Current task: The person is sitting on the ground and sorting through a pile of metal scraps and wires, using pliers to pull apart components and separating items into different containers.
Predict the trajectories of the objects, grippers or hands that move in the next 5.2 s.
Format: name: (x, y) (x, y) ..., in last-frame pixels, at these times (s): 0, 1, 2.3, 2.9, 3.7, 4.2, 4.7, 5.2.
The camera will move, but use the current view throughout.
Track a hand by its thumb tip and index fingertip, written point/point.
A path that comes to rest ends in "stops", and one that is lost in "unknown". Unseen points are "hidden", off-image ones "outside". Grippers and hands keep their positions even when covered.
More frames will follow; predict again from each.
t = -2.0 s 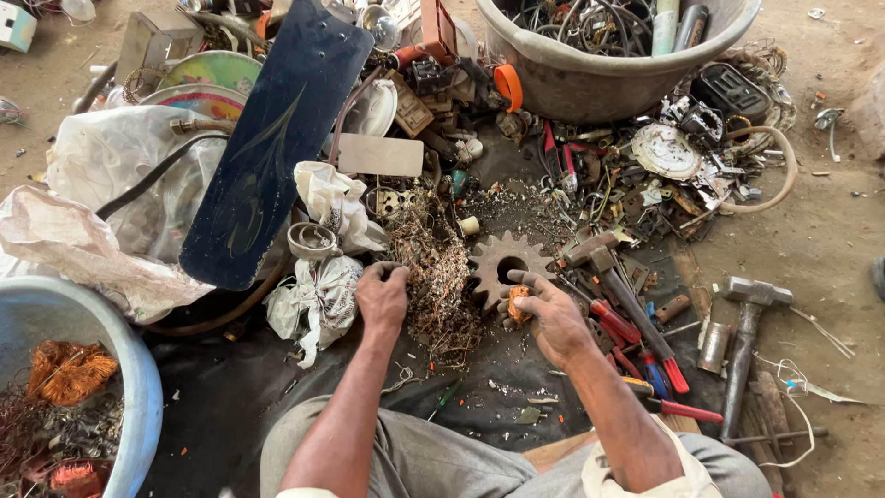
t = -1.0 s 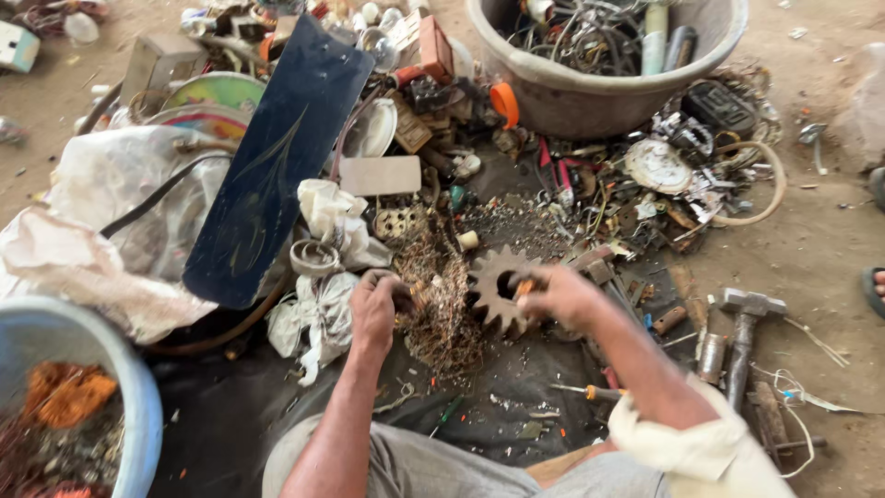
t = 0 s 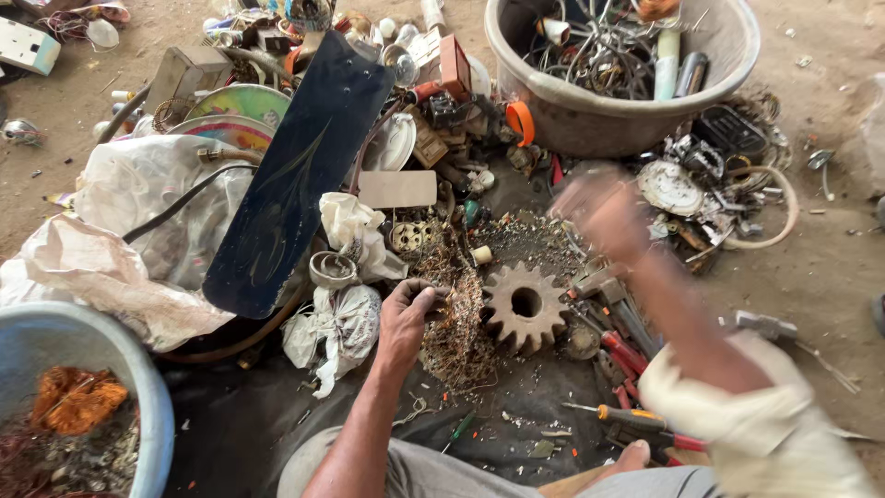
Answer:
small metal component with wire: (431, 296) (364, 289) (487, 333) hidden hidden hidden hidden hidden
left hand: (428, 289)/(434, 288) (346, 271)/(350, 268) (477, 317)/(482, 322) (395, 295)/(396, 292) (448, 350)/(428, 348) (425, 306)/(424, 305) (419, 292)/(419, 289) (405, 288)/(407, 290)
right hand: (559, 218)/(549, 188) (485, 334)/(486, 329) (514, 332)/(500, 340) outside/(353, 443) (630, 364)/(630, 350) (592, 387)/(589, 378) (605, 346)/(612, 335) (619, 386)/(635, 374)

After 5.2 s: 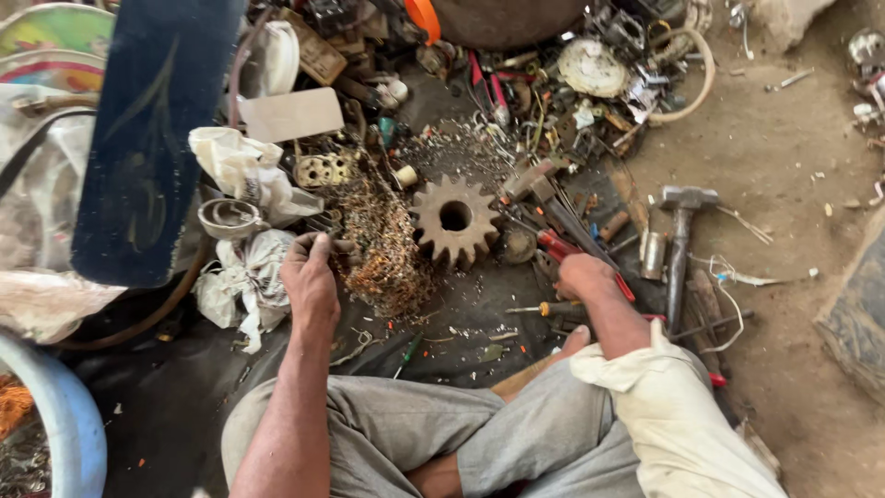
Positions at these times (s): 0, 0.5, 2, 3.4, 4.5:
small metal component with wire: hidden hidden (350, 246) hidden (366, 263)
pliers with coral and black handles: hidden hidden (580, 264) (455, 303) (416, 321)
left hand: (322, 232)/(325, 234) (347, 239)/(348, 235) (358, 240)/(360, 240) (349, 236)/(350, 238) (358, 245)/(365, 252)
right hand: (558, 291)/(572, 277) (571, 270)/(585, 266) (574, 294)/(575, 238) (451, 300)/(437, 276) (435, 359)/(434, 342)

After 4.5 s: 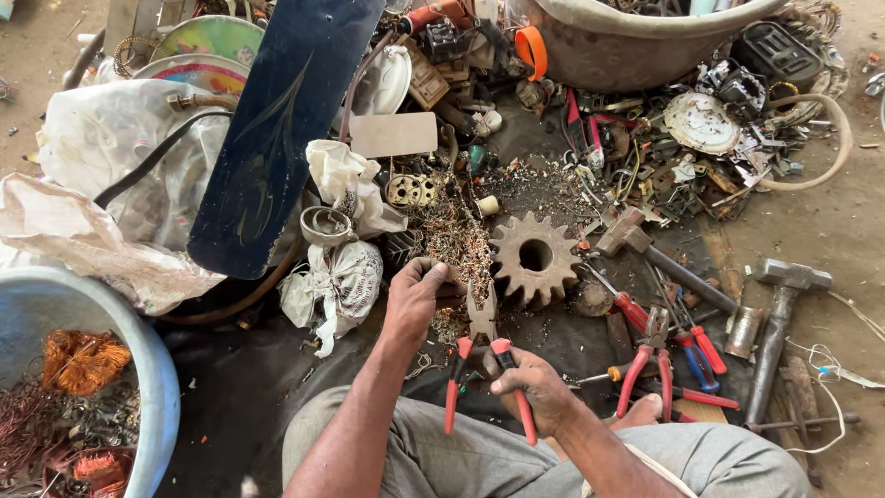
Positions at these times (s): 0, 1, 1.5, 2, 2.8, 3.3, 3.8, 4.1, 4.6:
small metal component with wire: (445, 281) (454, 279) (455, 280) (458, 283) (461, 283) (451, 288) (464, 281) (467, 280) (442, 283)
pliers with coral and black handles: (484, 346) (485, 348) (485, 346) (486, 345) (483, 348) (477, 352) (484, 341) (489, 337) (463, 348)
left hand: (441, 263)/(446, 270) (450, 268)/(457, 274) (444, 271)/(452, 276) (447, 274)/(454, 277) (451, 272)/(460, 281) (447, 268)/(453, 277) (461, 275)/(464, 280) (464, 277)/(465, 282) (430, 264)/(438, 276)
right hand: (498, 387)/(499, 370) (495, 384)/(485, 364) (497, 382)/(480, 360) (486, 368)/(476, 363) (471, 362)/(471, 366) (465, 372)/(465, 371) (473, 354)/(466, 351) (475, 344)/(479, 354) (452, 360)/(449, 373)

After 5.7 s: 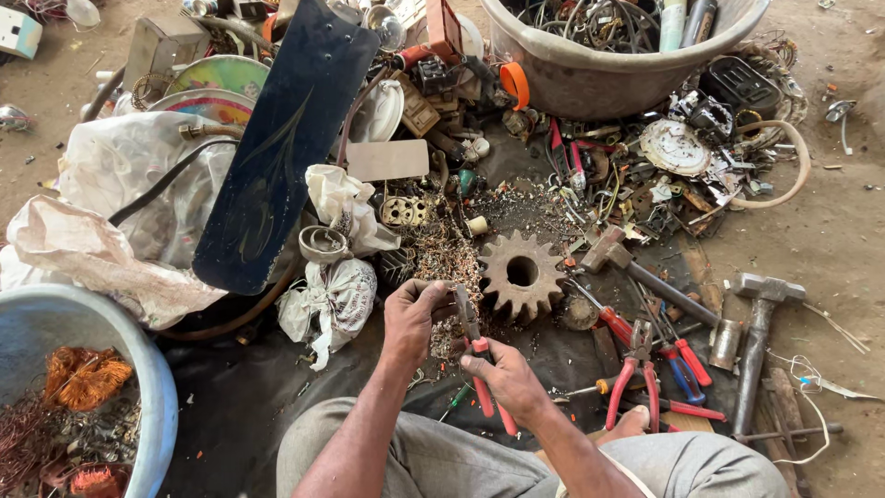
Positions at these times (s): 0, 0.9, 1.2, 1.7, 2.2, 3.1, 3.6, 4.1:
small metal component with wire: (451, 288) (449, 289) (426, 278) (439, 285) (421, 283) stops
pliers with coral and black handles: (477, 346) (479, 348) (473, 369) (514, 381) stops
long pincers with red grips: (676, 407) (676, 407) (676, 407) (676, 407) (676, 407) (676, 407) (683, 418) (515, 375)
worn red-handled pliers: (637, 362) (637, 362) (637, 362) (637, 362) (645, 332) stops
left hand: (438, 282)/(441, 288) (441, 282)/(444, 288) (420, 267)/(419, 276) (433, 273)/(426, 277) (410, 266)/(405, 271) (422, 265)/(414, 270) (420, 272)/(421, 276) (413, 269)/(419, 278)
right hand: (466, 362)/(464, 363) (466, 354)/(464, 365) (466, 391)/(478, 376) (618, 328)/(625, 320) (662, 335)/(670, 327) (705, 381)/(699, 363) (688, 430)/(693, 419) (525, 418)/(507, 405)

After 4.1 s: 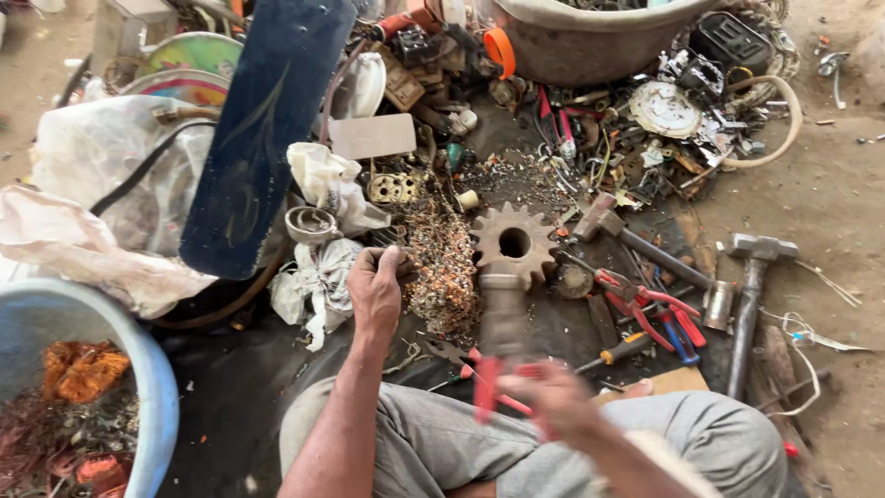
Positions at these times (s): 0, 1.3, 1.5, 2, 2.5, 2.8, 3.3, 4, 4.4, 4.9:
small metal component with wire: (405, 263) (428, 268) (429, 267) (429, 265) (432, 267) (429, 269) (400, 263) (418, 271) (432, 280) (467, 302)
long pincers with red grips: (501, 346) (452, 343) (452, 342) (452, 339) (457, 337) (460, 337) (461, 338) (463, 338) (481, 346) (461, 363)
left hand: (392, 248)/(399, 256) (421, 264)/(421, 268) (425, 267)/(426, 269) (426, 268)/(426, 271) (427, 268)/(428, 272) (418, 263)/(425, 266) (380, 248)/(389, 255) (417, 256)/(417, 255) (431, 262)/(431, 262) (465, 290)/(461, 297)
right hand: (515, 389)/(497, 378) (452, 354)/(443, 372) (451, 349)/(442, 369) (453, 343)/(445, 367) (451, 339)/(458, 374) (448, 339)/(456, 354) (449, 354)/(455, 375) (457, 358)/(455, 342) (475, 332)/(476, 320) (472, 316)/(475, 303)

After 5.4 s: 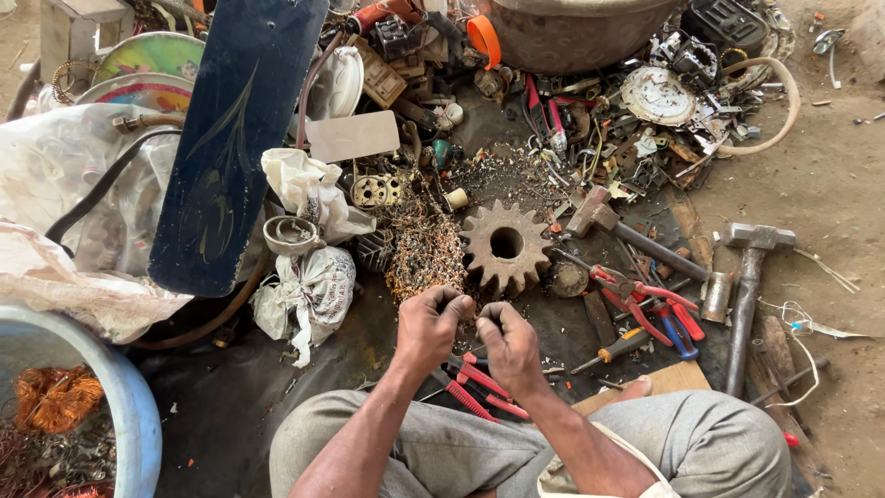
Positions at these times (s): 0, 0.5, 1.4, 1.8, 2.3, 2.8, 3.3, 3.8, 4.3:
long pincers with red grips: (458, 375) (458, 375) (458, 375) (458, 375) (458, 375) (462, 374) (498, 340) (454, 352) (454, 350)
left hand: (467, 296)/(466, 301) (459, 295)/(462, 294) (272, 356)/(254, 342) (438, 287)/(425, 266) (423, 270)/(424, 269) (434, 268)/(430, 255) (402, 257)/(409, 258) (406, 263)/(408, 252) (403, 269)/(406, 264)
right hand: (484, 317)/(479, 317) (477, 316)/(471, 305) (482, 307)/(475, 298) (479, 309)/(472, 301) (474, 311)/(467, 304) (464, 355)/(473, 339) (501, 370)/(486, 358) (468, 388)/(450, 383) (468, 385)/(448, 381)

